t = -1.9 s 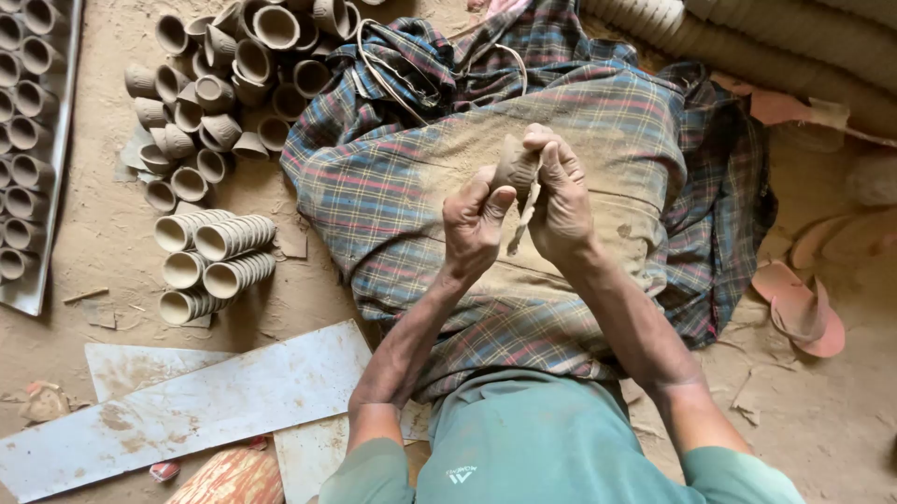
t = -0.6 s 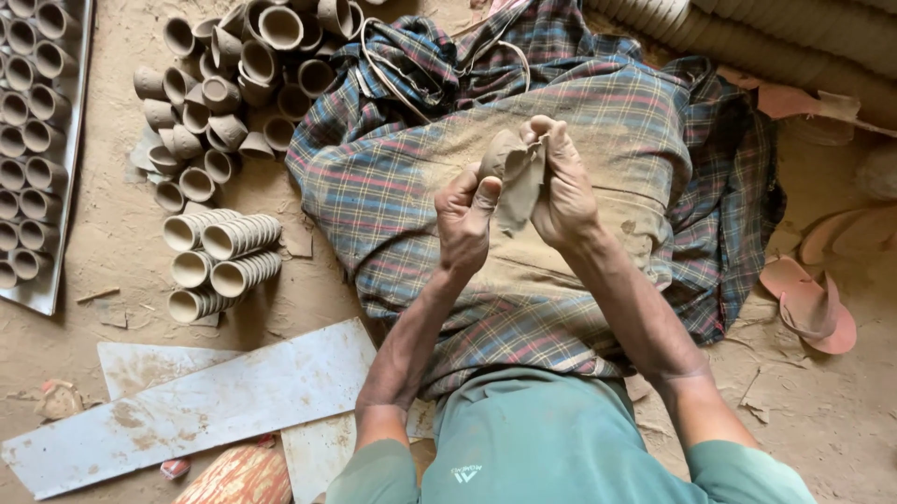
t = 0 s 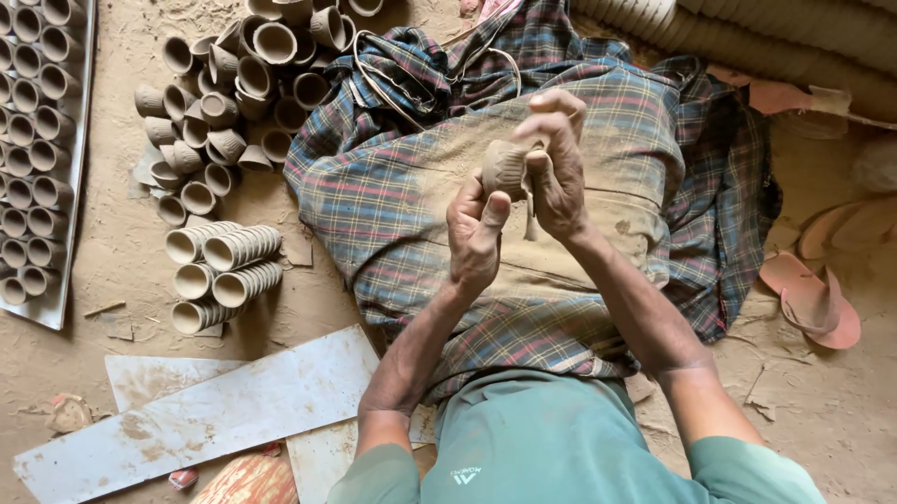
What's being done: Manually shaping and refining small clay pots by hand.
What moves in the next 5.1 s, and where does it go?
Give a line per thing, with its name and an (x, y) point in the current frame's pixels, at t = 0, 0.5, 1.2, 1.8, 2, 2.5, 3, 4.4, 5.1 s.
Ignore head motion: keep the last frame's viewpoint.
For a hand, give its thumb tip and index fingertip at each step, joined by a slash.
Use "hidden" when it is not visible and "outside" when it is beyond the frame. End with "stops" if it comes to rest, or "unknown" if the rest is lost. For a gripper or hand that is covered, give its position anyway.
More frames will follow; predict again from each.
small ribbed clay cup: (506, 168) (502, 158) (494, 150) (487, 136) (501, 145) (480, 131) (479, 133) (472, 125) (469, 122)
worn sanding sheet: (531, 196) (531, 174) (535, 150) hidden hidden hidden hidden hidden (505, 127)
left hand: (501, 197)/(512, 176) (522, 180)/(512, 163) (480, 168)/(497, 154) (490, 160)/(496, 151) (510, 173)/(508, 164) (470, 149)/(486, 137) (479, 162)/(488, 158) (464, 148)/(484, 134) (460, 144)/(480, 134)
right hand: (536, 162)/(518, 140) (561, 194)/(531, 127) (551, 176)/(541, 133) (512, 179)/(513, 129) (528, 155)/(523, 108) (515, 179)/(508, 141) (506, 174)/(512, 125) (502, 168)/(502, 119) (521, 142)/(514, 106)

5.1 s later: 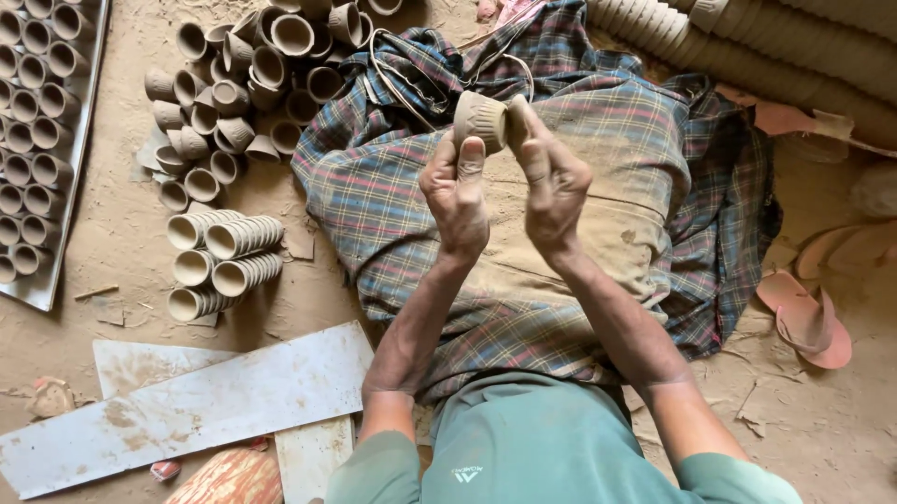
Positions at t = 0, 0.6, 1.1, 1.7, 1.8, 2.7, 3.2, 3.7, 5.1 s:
small ribbed clay cup: (481, 122) (491, 124) (479, 123) (482, 106) (477, 104) (474, 117) (474, 111) (463, 110) (472, 122)
left hand: (471, 142)/(491, 135) (490, 152)/(498, 138) (476, 151)/(489, 139) (479, 130)/(490, 124) (462, 123)/(482, 118) (469, 137)/(487, 129) (460, 134)/(481, 124) (448, 130)/(468, 117) (460, 142)/(479, 130)
right hand: (531, 144)/(526, 109) (518, 141)/(521, 109) (505, 157)/(504, 125) (500, 163)/(494, 135) (505, 169)/(502, 142) (499, 155)/(498, 114) (499, 158)/(492, 124) (491, 161)/(485, 120) (498, 159)/(493, 120)

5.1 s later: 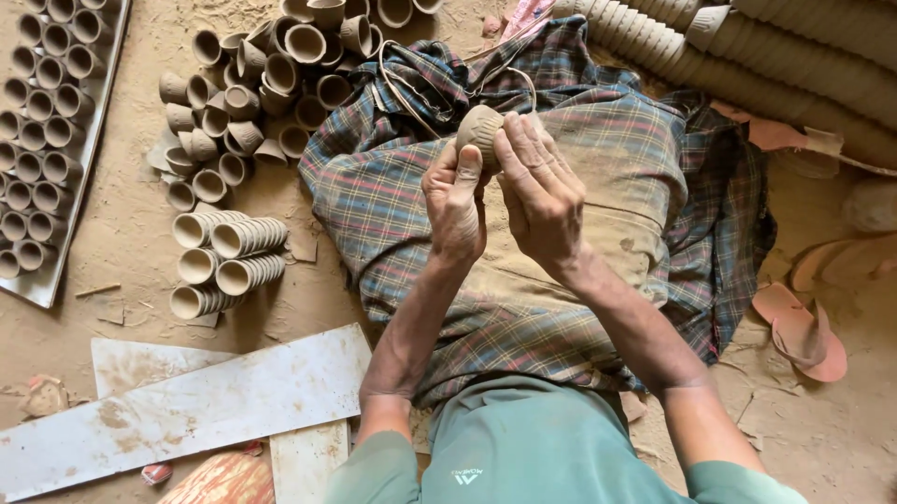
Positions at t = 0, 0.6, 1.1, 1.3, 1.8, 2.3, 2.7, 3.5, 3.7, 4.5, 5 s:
worn sanding sheet: hidden hidden hidden hidden hidden (532, 127) (543, 108) (541, 115) (546, 104) (547, 135) (548, 150)
left hand: (469, 151)/(487, 140) (463, 141)/(484, 131) (477, 151)/(497, 142) (462, 146)/(484, 135) (464, 142)/(485, 132) (458, 143)/(478, 134) (464, 144)/(484, 138) (464, 141)/(486, 132) (468, 141)/(488, 133) (455, 139)/(476, 129) (450, 142)/(474, 136)
right hand: (505, 168)/(501, 131) (514, 152)/(511, 117) (518, 136)/(515, 101) (503, 159)/(499, 127) (516, 146)/(508, 114) (497, 162)/(491, 131) (508, 140)/(502, 109) (507, 155)/(499, 125) (510, 138)/(504, 102) (527, 127)/(520, 102) (574, 136)/(556, 113)

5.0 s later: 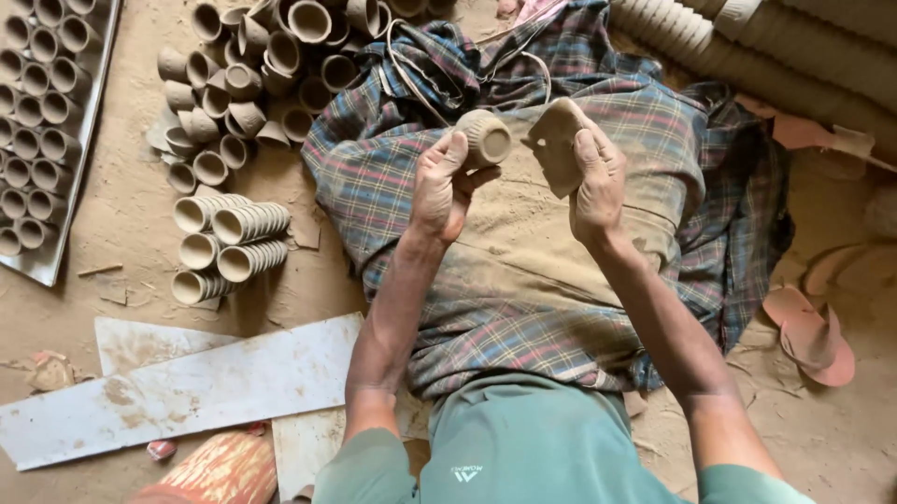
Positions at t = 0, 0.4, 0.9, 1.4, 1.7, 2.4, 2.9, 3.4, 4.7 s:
small ribbed clay cup: (482, 140) (500, 151) (501, 156) (505, 160) (501, 160) (520, 167) (521, 165) stops
worn sanding sheet: (556, 146) (531, 148) (543, 153) (543, 137) (541, 188) (535, 194) (529, 204) (525, 201) (521, 204)
left hand: (456, 134)/(481, 128) (485, 162)/(507, 148) (474, 154)/(502, 148) (479, 160)/(505, 150) (479, 162)/(503, 146) (497, 171)/(520, 162) (507, 176)/(528, 176) (510, 184)/(523, 176) (500, 181)/(519, 182)
right hand: (585, 132)/(567, 107) (515, 166)/(517, 113) (571, 132)/(542, 105) (548, 168)/(548, 126) (585, 182)/(521, 139) (558, 160)/(554, 157) (548, 177)/(541, 156) (555, 146)/(548, 143) (523, 180)/(542, 158)

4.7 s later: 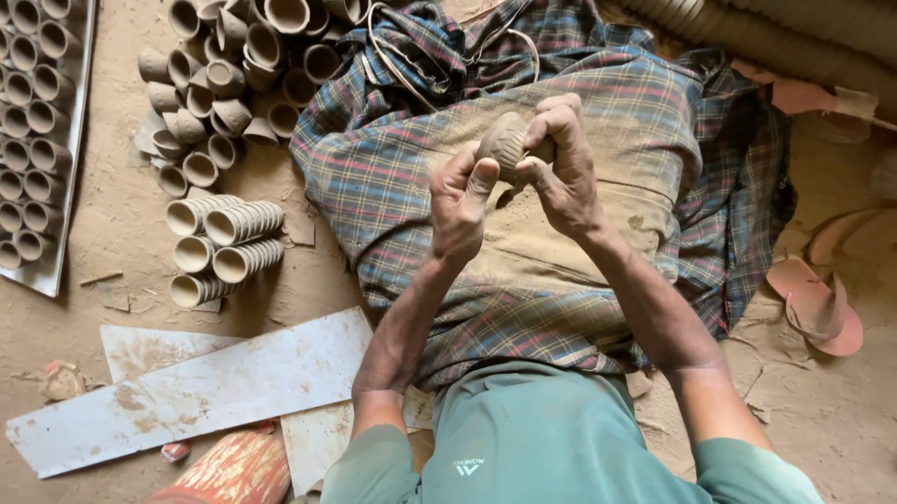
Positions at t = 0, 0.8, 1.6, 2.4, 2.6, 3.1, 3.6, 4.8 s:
small ribbed clay cup: (506, 144) (502, 136) (492, 138) (486, 139) (492, 142) (494, 138) stops
worn sanding sheet: (513, 190) (513, 178) (556, 144) (546, 136) (529, 128) (539, 126) (550, 123) (559, 137)
left hand: (489, 168)/(510, 167) (478, 153)/(503, 150) (458, 133)/(493, 129) (459, 141)/(483, 130) (467, 146)/(492, 139) (484, 155)/(503, 154) (475, 145)/(497, 137) (500, 153)/(498, 143)
right hand: (513, 166)/(533, 141) (516, 166)/(534, 134) (574, 112)/(549, 104) (572, 135)/(551, 95) (537, 150)/(533, 112) (524, 137)/(519, 99) (554, 140)/(551, 104) (604, 117)/(573, 95)

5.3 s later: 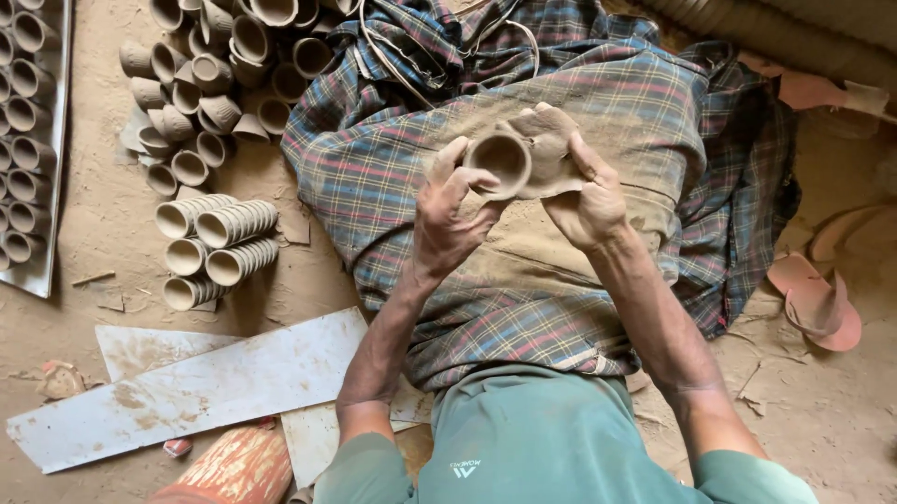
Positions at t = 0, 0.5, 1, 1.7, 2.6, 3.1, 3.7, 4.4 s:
small ribbed clay cup: (498, 164) (474, 164) (495, 176) (467, 160) (485, 184) (482, 184) (486, 183) (489, 183)
worn sanding sheet: (551, 153) (564, 165) (553, 174) (523, 164) (571, 195) (591, 193) (612, 189) (610, 192)
left hand: (509, 198)/(490, 177) (477, 180)/(465, 123) (488, 189)/(489, 143) (446, 155)/(473, 139) (471, 179)/(488, 159) (472, 181)/(483, 153) (476, 182)/(489, 150) (479, 184)/(492, 152)
right hand: (578, 132)/(547, 109) (600, 147)/(565, 119) (586, 153)/(551, 129) (573, 162)/(563, 128) (599, 180)/(589, 180) (614, 173)/(603, 170) (650, 139)/(635, 144) (637, 140)/(626, 142)

